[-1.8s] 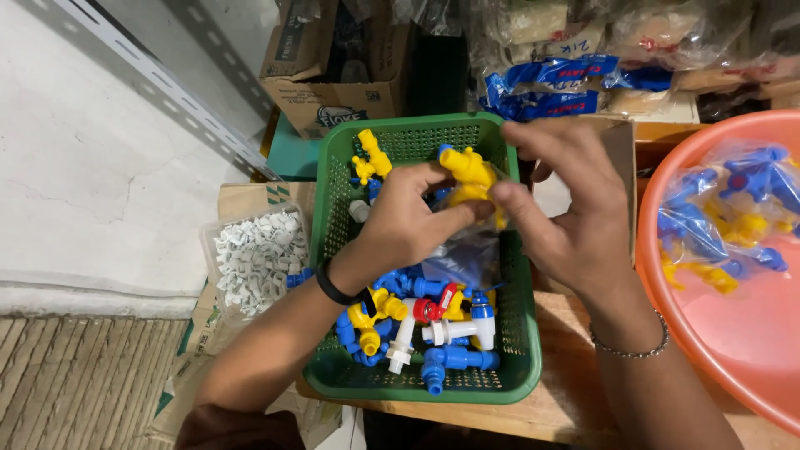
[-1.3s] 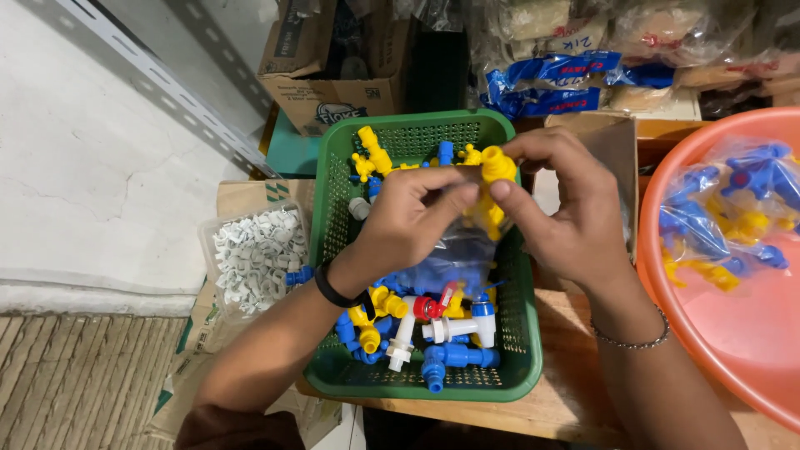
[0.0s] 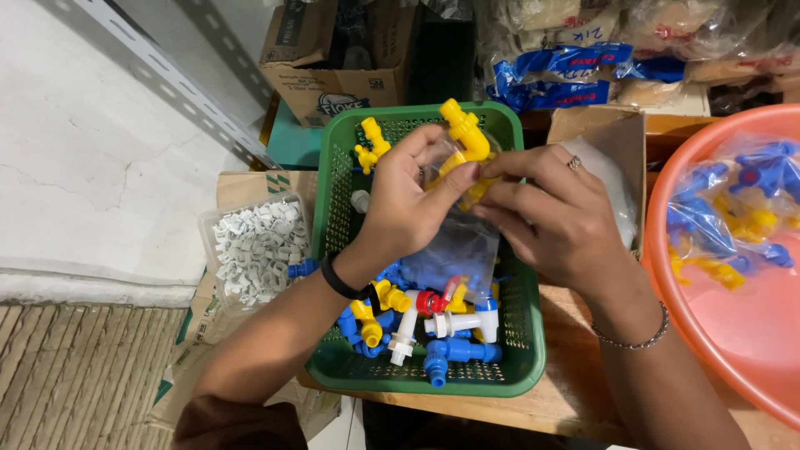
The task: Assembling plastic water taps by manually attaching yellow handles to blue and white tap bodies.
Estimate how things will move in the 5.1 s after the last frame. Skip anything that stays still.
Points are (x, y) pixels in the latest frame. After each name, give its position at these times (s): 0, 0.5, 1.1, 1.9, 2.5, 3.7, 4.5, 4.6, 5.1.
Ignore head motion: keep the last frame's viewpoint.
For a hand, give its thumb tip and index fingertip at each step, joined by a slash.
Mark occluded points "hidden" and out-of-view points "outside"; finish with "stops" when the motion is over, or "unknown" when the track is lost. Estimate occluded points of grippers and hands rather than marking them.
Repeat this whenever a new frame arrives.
yellow plastic tap: (466, 150) (485, 157) (478, 163) (480, 177) (467, 201) (470, 198) (466, 210) (478, 210) (484, 210)
small clear plastic bag: (458, 228) (475, 211) (465, 212) (464, 219) (458, 223) (483, 157) (477, 169) (487, 168) (502, 165)
left hand: (476, 167)/(474, 140) (476, 180)/(491, 136) (455, 156)/(463, 139) (462, 151)/(467, 150) (456, 148)/(463, 145) (459, 144)/(474, 155) (434, 137)/(419, 86) (453, 154)/(401, 70) (473, 190)/(457, 142)
right hand: (474, 204)/(487, 194) (513, 171)/(521, 171) (514, 176)/(523, 174) (502, 181)/(509, 133) (490, 185)/(487, 186) (512, 136)/(517, 155) (521, 140)/(561, 124) (546, 137)/(568, 130) (564, 140)/(539, 152)

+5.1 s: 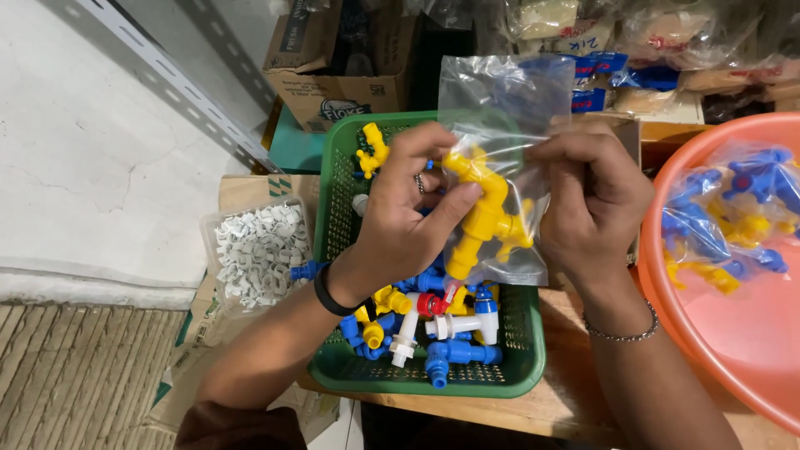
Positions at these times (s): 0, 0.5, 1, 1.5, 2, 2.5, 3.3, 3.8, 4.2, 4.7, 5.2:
yellow plastic tap: (485, 212) (475, 198) (472, 195) (481, 174) (645, 180) (758, 217) (710, 229) (721, 229) (716, 223) (701, 223) (701, 223)
small clear plastic bag: (502, 169) (481, 176) (483, 188) (494, 187) (646, 189) (755, 220) (713, 234) (721, 234) (723, 229) (696, 221) (696, 221)
blue and grey cloth: (464, 240) (464, 240) (464, 240) (464, 240) (464, 240) (464, 240) (464, 240) (464, 240) (464, 240) (464, 240) (469, 199)
left hand: (474, 193)/(458, 147) (469, 198)/(467, 138) (463, 186)/(468, 153) (473, 148)/(458, 113) (638, 160)/(634, 107) (739, 196)/(752, 164) (689, 192)/(722, 165) (719, 246)/(729, 204) (735, 244)/(737, 204) (625, 145)/(638, 137) (468, 227)/(471, 150)
right hand: (562, 145)/(538, 157) (497, 183)/(512, 140) (497, 189)/(513, 187) (515, 196)/(523, 126) (703, 152)/(721, 153) outside (768, 205)/(770, 193) (755, 204)/(751, 226) (745, 211)/(734, 204) (700, 191)/(708, 176) (489, 210)/(488, 188)

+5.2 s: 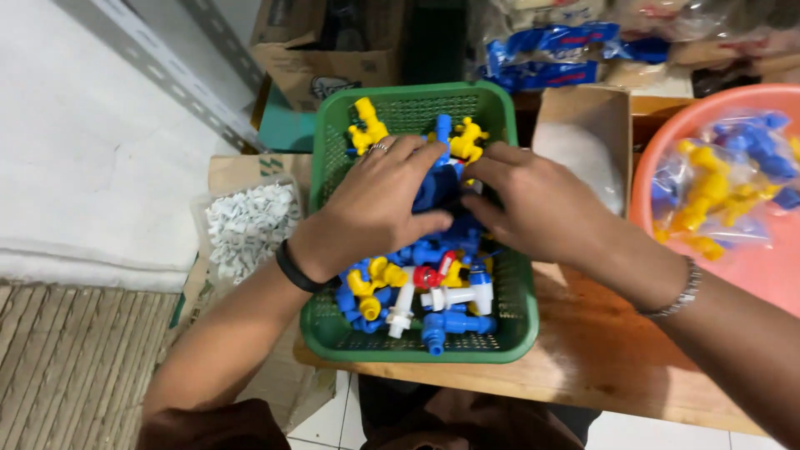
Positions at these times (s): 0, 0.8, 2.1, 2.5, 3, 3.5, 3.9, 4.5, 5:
blue and grey cloth: (444, 194) (409, 154) (384, 174) (378, 175) (382, 172) (385, 162) (354, 174) (362, 192) (381, 179)
yellow plastic tap with pink-dot handle: hidden (400, 200) (369, 182) (369, 183) (383, 181) (375, 181) (373, 179) (385, 173) (391, 188)
left hand: (449, 220)/(444, 142) (397, 217)/(394, 185) (385, 185)/(379, 162) (382, 198)/(374, 162) (385, 191)/(385, 191) (364, 191)/(374, 175) (379, 191)/(382, 162) (376, 208)/(394, 170) (385, 196)/(399, 177)
right hand: (468, 202)/(465, 179) (431, 169)/(429, 141) (407, 195)/(417, 174) (404, 191)/(406, 176) (418, 184)/(419, 164) (439, 157)/(439, 146) (406, 194)/(393, 166) (392, 210)/(389, 189) (406, 186)/(405, 167)

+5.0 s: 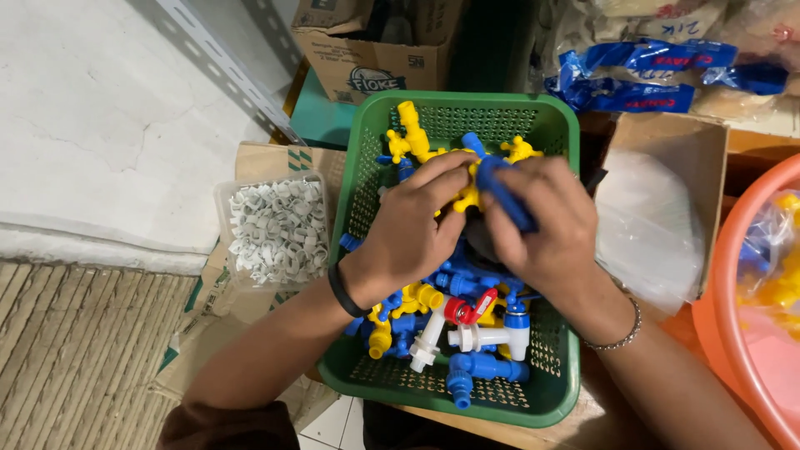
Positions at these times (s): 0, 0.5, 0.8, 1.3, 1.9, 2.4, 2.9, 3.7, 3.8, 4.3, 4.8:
blue and grey cloth: (502, 200) (494, 204) (500, 206) (516, 198) (511, 202) (509, 205) (532, 183) (527, 188) (513, 203) (524, 194) (541, 190)
yellow plastic tap with pink-dot handle: (466, 190) (455, 183) (453, 180) (470, 185) (468, 166) (470, 186) (470, 186) (468, 188) (465, 192) (475, 206) (479, 202)
left hand: (458, 198)/(478, 179) (457, 185)/(478, 164) (470, 183)/(479, 171) (471, 195)/(483, 202) (466, 190)/(485, 181) (455, 209)/(484, 160) (467, 205)/(484, 153) (469, 204)/(483, 159) (472, 203)/(486, 154) (464, 207)/(487, 162) (464, 206)/(490, 162)
right hand: (488, 193)/(492, 171) (481, 209)/(483, 185) (479, 208)/(485, 187) (500, 185)/(507, 173) (496, 193)/(499, 176) (490, 203)/(495, 182) (517, 173)/(529, 151) (511, 181)/(519, 164) (494, 196)/(495, 184) (514, 190)/(519, 167) (538, 182)/(545, 158)

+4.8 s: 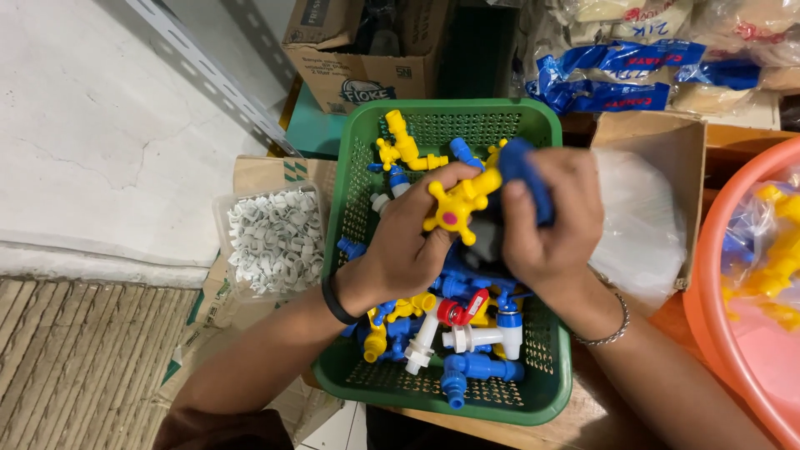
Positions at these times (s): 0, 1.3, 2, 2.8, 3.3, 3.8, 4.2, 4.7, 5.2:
blue and grey cloth: (520, 190) (486, 203) (481, 213) (476, 210) (467, 220) (483, 209) (485, 206) (501, 199) (501, 195)
yellow plastic tap with pink-dot handle: (461, 204) (451, 185) (446, 170) (444, 167) (441, 166) (447, 169) (440, 168) (455, 187) (457, 196)
left hand: (446, 208)/(470, 165) (440, 197)/(468, 149) (437, 195)/(470, 164) (437, 202)/(469, 172) (430, 193)/(464, 163) (437, 199)/(454, 133) (432, 193)/(453, 134) (455, 206)/(464, 157) (462, 214)/(471, 175)
right hand: (516, 183)/(522, 159) (479, 197)/(471, 176) (466, 212)/(465, 190) (464, 215)/(458, 197) (460, 220)/(453, 210) (479, 202)/(468, 185) (473, 201)/(471, 180) (491, 194)/(492, 169) (501, 188)/(492, 162)

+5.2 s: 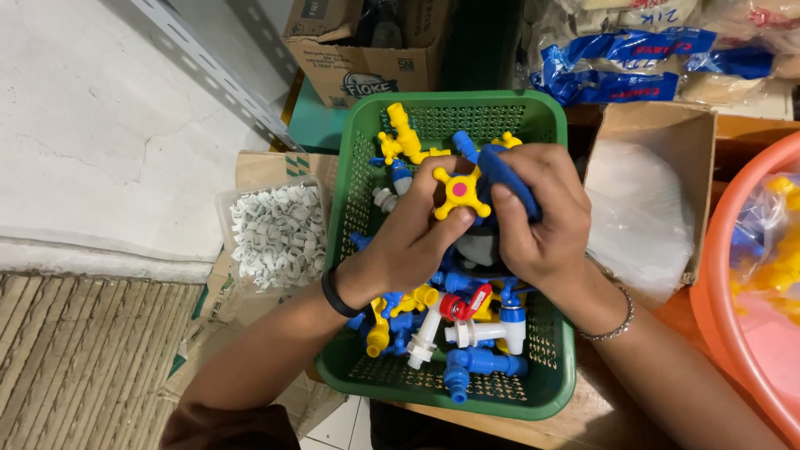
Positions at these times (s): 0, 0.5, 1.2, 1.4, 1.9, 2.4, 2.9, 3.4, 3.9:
blue and grey cloth: (505, 190) (507, 195) (484, 205) (491, 196) (486, 205) (496, 211) (512, 189) (494, 199) (493, 212)
yellow plastic tap with pink-dot handle: (460, 191) (462, 181) (449, 161) (450, 167) (449, 167) (458, 168) (452, 173) (450, 175) (456, 172)
left hand: (465, 209)/(474, 170) (461, 197)/(475, 175) (438, 182)/(468, 177) (444, 191)/(469, 182) (444, 185)/(475, 170) (447, 197)/(471, 171) (446, 189)/(470, 157) (435, 193)/(455, 151) (441, 198)/(455, 153)
right hand: (505, 183)/(495, 157) (501, 184)/(495, 164) (471, 204)/(460, 186) (477, 195)/(473, 172) (465, 210)/(468, 190) (473, 198)/(474, 179) (495, 171)/(499, 143) (474, 189)/(477, 166) (471, 206)/(471, 184)

